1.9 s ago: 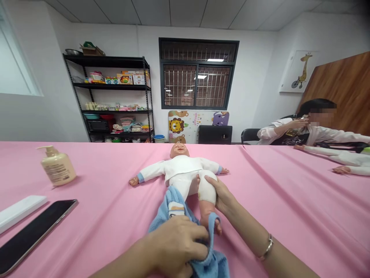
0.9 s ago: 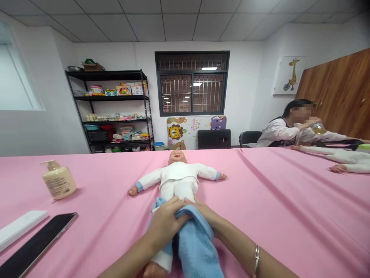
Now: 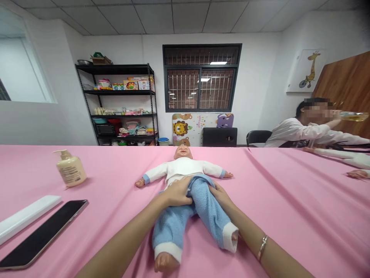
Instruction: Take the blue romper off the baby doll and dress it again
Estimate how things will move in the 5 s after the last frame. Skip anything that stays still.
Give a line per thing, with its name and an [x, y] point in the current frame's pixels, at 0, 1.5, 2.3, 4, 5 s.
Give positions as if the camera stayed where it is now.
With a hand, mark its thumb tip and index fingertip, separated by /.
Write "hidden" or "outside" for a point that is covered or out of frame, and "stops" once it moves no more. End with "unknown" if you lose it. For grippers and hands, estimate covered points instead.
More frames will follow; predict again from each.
baby doll in white top with blue cuffs: [186, 178] [185, 179] [189, 176] [191, 181] [190, 186]
blue fleece romper: [191, 205] [188, 209] [193, 207] [197, 215] [196, 218]
left hand: [195, 202]/[201, 176] [173, 187]/[173, 185] [169, 186]/[169, 185] [163, 195]/[168, 197] [168, 178]/[170, 180]
right hand: [204, 183]/[202, 179] [205, 189]/[201, 185] [219, 183]/[216, 181] [211, 183]/[206, 182] [217, 180]/[214, 179]

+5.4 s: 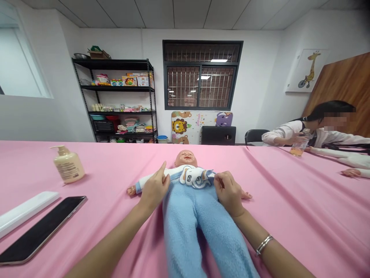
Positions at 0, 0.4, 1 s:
left hand: [168, 176]/[169, 164] [173, 179]/[176, 173] [167, 175]/[165, 173]

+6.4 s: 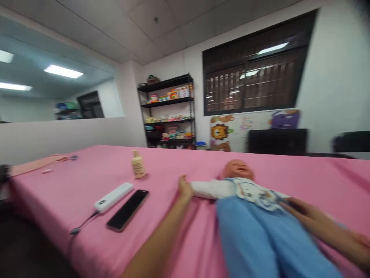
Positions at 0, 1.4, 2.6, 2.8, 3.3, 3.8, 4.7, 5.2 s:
baby doll in white top with blue cuffs: [251, 201] [248, 196] [244, 193] [247, 195] [245, 196] [245, 195] [249, 195] [248, 194]
blue fleece romper: hidden [253, 226] [254, 231] [256, 233] [254, 235] [253, 234] [251, 226] [258, 233]
left hand: [189, 185]/[187, 176] [225, 194]/[213, 190] [278, 194]/[284, 178] [289, 195]/[294, 181] [297, 206]/[294, 182] [289, 204]/[289, 193] [338, 248]/[359, 235] [299, 196]/[291, 187]

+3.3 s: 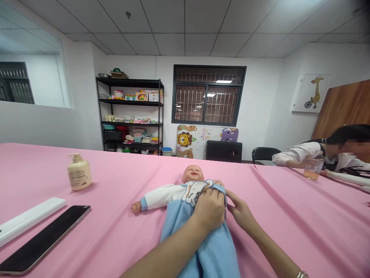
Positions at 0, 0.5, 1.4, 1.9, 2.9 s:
blue fleece romper: [197, 236] [196, 235] [197, 228] [199, 233] [194, 230]
left hand: [225, 204]/[225, 185] [221, 203]/[222, 194] [243, 231]/[252, 219] [225, 196]/[221, 190] [176, 197]/[172, 205]
right hand: [228, 204]/[218, 189] [224, 197]/[222, 195] [215, 183]/[215, 185] [224, 199]/[215, 187] [222, 208]/[225, 216]

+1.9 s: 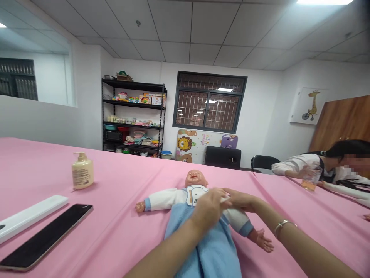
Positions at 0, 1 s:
left hand: [226, 202]/[223, 195] [178, 200]/[173, 209]
right hand: [224, 205]/[215, 193] [223, 214]/[225, 222]

